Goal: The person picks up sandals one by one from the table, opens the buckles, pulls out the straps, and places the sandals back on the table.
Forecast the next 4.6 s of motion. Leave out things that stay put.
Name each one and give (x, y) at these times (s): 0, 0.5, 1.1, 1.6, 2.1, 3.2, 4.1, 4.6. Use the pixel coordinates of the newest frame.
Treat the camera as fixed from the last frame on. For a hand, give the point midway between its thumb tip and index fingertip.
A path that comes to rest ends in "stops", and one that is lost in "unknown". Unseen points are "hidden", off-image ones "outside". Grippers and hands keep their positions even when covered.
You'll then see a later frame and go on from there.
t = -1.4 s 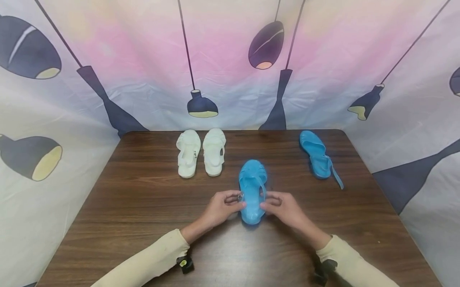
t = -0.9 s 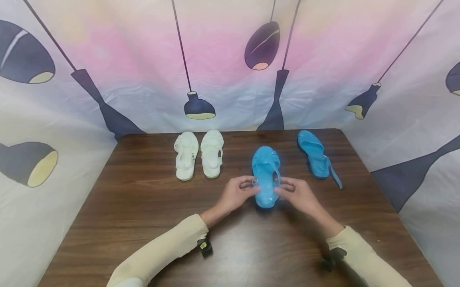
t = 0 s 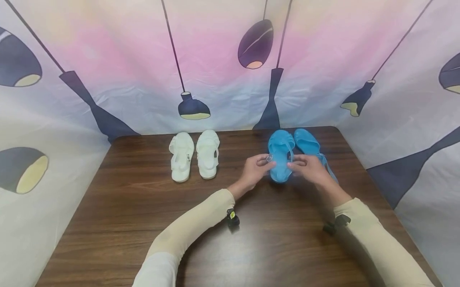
blue plastic sandal: (310, 148) (310, 148) (310, 148) (310, 148) (310, 148) (315, 149) (295, 146) (273, 152)
left hand: (269, 159) (274, 155) (276, 154) (275, 153) (275, 154) (274, 146) (291, 144) (269, 157)
right hand: (284, 159) (299, 150) (317, 150) (317, 153) (317, 154) (323, 149) (305, 145) (281, 155)

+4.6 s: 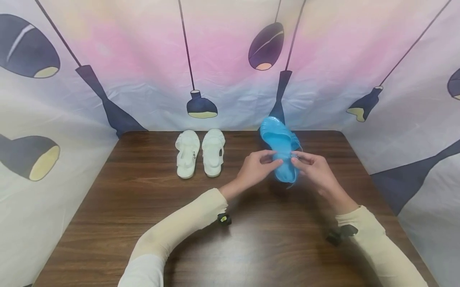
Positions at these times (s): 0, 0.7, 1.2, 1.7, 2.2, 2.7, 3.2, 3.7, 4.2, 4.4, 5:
blue plastic sandal: (281, 149) (256, 169) (249, 182) (246, 189) stops
left hand: (275, 157) (249, 177) (241, 189) (237, 196) (235, 198) (245, 191) (249, 198) stops
right hand: (287, 155) (261, 175) (253, 187) (249, 195) (249, 199) (254, 201) stops

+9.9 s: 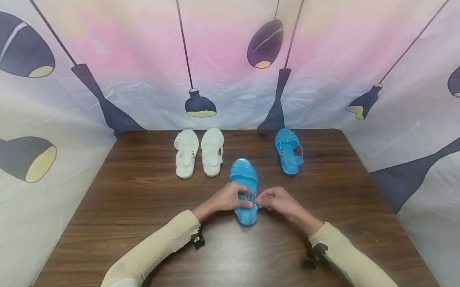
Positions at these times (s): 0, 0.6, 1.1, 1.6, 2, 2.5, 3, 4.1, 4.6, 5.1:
right hand: (252, 202) (253, 203) (253, 202) (252, 205) (252, 204) (254, 202) (250, 200) (252, 198) (253, 197) (263, 194)

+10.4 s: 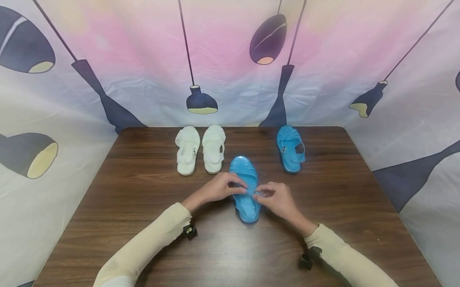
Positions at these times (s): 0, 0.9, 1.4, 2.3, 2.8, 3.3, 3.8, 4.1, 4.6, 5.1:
blue plastic sandal: (246, 188) (246, 188) (246, 188) (247, 189) (247, 189) (246, 189) (246, 189) (247, 189) (247, 190) (256, 176)
left hand: (241, 190) (243, 192) (235, 190) (237, 179) (246, 177) (230, 184) (233, 198) (237, 200) (239, 201) (247, 186)
right hand: (249, 195) (249, 195) (250, 195) (250, 195) (252, 194) (255, 193) (249, 198) (248, 199) (249, 199) (258, 184)

